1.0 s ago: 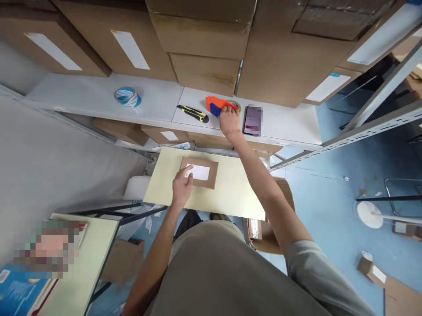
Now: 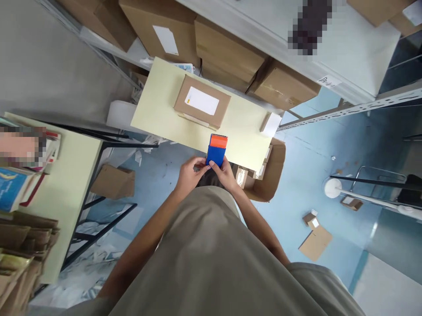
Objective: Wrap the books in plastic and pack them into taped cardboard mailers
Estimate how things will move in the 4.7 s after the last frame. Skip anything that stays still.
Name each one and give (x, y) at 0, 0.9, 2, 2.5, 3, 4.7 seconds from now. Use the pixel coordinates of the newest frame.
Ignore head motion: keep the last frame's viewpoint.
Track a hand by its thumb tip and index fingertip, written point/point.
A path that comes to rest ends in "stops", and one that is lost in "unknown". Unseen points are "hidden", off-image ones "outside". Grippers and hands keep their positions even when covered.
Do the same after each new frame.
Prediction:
small cardboard box: (201, 104) (201, 104) (201, 104) (201, 104) (200, 100) (189, 101)
orange and blue tape dispenser: (216, 150) (207, 177) (235, 144) (232, 138) (228, 141) (194, 133)
left hand: (210, 166)/(208, 164) (198, 175)/(198, 170) (204, 133)/(203, 134) (202, 126)/(203, 125) (205, 114)/(200, 116) (215, 101)/(194, 80)
right hand: (210, 162)/(213, 158) (204, 196)/(209, 185) (231, 151)/(239, 145) (227, 144)/(235, 140) (225, 145)/(230, 142) (194, 134)/(189, 133)

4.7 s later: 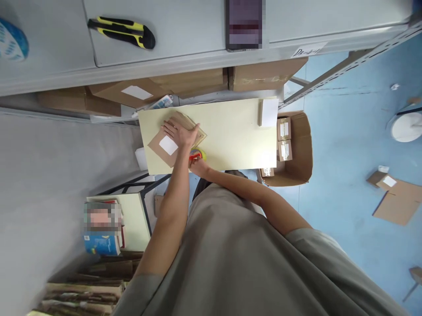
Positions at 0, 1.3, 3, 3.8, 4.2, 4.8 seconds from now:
small cardboard box: (175, 139) (173, 140) (148, 157) (175, 144) (175, 142) (201, 143)
orange and blue tape dispenser: (196, 156) (205, 154) outside (172, 4) stops
left hand: (197, 126)/(170, 118) (200, 148)/(202, 141) (205, 98)/(170, 34) (203, 165)/(196, 149) (190, 144)/(183, 135) (176, 143)/(180, 147)
right hand: (193, 164)/(190, 162) (209, 160)/(206, 157) (170, 17)/outside (212, 154)/(209, 145) (207, 147)/(206, 142) (231, 139)/(229, 140)

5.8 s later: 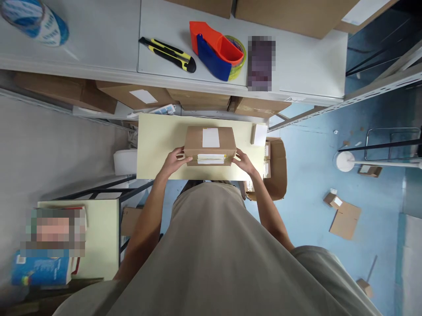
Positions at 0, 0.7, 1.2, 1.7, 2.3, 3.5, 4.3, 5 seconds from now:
white shipping label: hidden hidden hidden hidden hidden (265, 127) (266, 125) (283, 113)
left hand: (192, 158)/(189, 149) (193, 145)/(194, 144) (229, 149)/(227, 149) (233, 149)/(230, 149) (235, 150)/(231, 150) (256, 142)/(257, 134) (257, 139)/(258, 131) (260, 146)/(258, 132)
right hand: (230, 159)/(228, 148) (257, 138)/(262, 124) (253, 134)/(268, 124) (254, 133)/(267, 125) (258, 130)/(261, 121) (271, 112)/(268, 114) (271, 114)/(268, 114) (293, 111)/(289, 112)

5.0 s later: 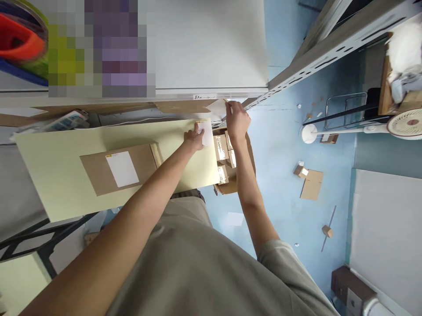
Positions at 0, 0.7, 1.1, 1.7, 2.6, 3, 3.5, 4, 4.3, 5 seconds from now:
white shipping label: (217, 109) (148, 172) (41, 214) outside outside outside (10, 225) (74, 198) (93, 195) (105, 198)
left hand: (207, 149)/(204, 130) (124, 187)/(128, 184) (4, 255)/(32, 241) outside unknown
right hand: (226, 105)/(225, 106) (166, 167)/(174, 168) (61, 202)/(92, 195) outside outside outside (20, 241)/(26, 238) (93, 209)/(103, 210) (104, 199)/(115, 201) (115, 201)/(122, 200)

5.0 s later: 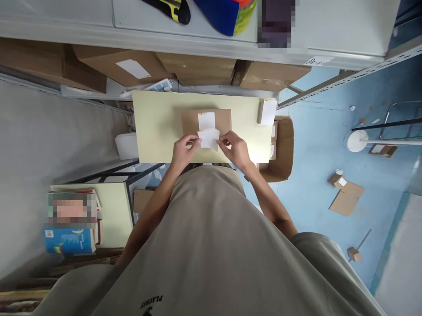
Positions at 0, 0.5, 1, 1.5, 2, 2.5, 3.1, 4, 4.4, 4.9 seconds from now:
white shipping label: (209, 139) (208, 124) (208, 125) (209, 126) (208, 126) (208, 126) (208, 126) (206, 121) (206, 122) (204, 125)
left hand: (202, 140)/(200, 140) (200, 124)/(199, 126) (200, 126)/(199, 128) (200, 127)/(199, 128) (199, 127)/(199, 128) (199, 128)/(199, 129) (203, 127)/(200, 128) (206, 129)/(205, 114) (204, 131)/(204, 114) (189, 150)/(179, 137)
right hand: (218, 141)/(218, 143) (209, 121)/(217, 123) (212, 123)/(217, 127) (213, 123)/(217, 127) (215, 123)/(216, 126) (214, 122)/(216, 126) (212, 121)/(216, 125) (207, 128)/(206, 113) (209, 134)/(204, 122) (228, 148)/(236, 136)

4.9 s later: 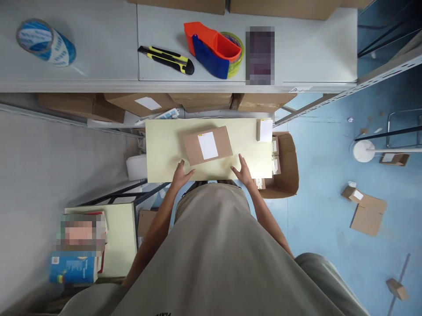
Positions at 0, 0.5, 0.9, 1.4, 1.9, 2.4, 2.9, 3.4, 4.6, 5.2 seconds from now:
small cardboard box: (208, 145) (219, 149) (226, 157) (237, 175) (284, 208) (300, 193) (295, 152) (295, 152) hidden hidden
white shipping label: (208, 146) (220, 135) hidden hidden hidden hidden hidden hidden hidden hidden
left hand: (195, 169)/(185, 158) (197, 158)/(193, 153) (207, 160)/(202, 156) (221, 182)/(216, 175) (284, 214)/(281, 207) (308, 193)/(309, 183) (297, 157)/(305, 149) (263, 190)/(260, 182) (130, 254)/(121, 249) (89, 254)/(94, 249)
right hand: (231, 166)/(237, 153) (245, 152)/(241, 146) (252, 156)/(250, 152) (269, 187)/(266, 179) (311, 230)/(307, 225) (319, 214)/(315, 211) (314, 180)/(307, 177) (296, 180)/(287, 178) (107, 259)/(117, 247) (62, 261)/(80, 250)

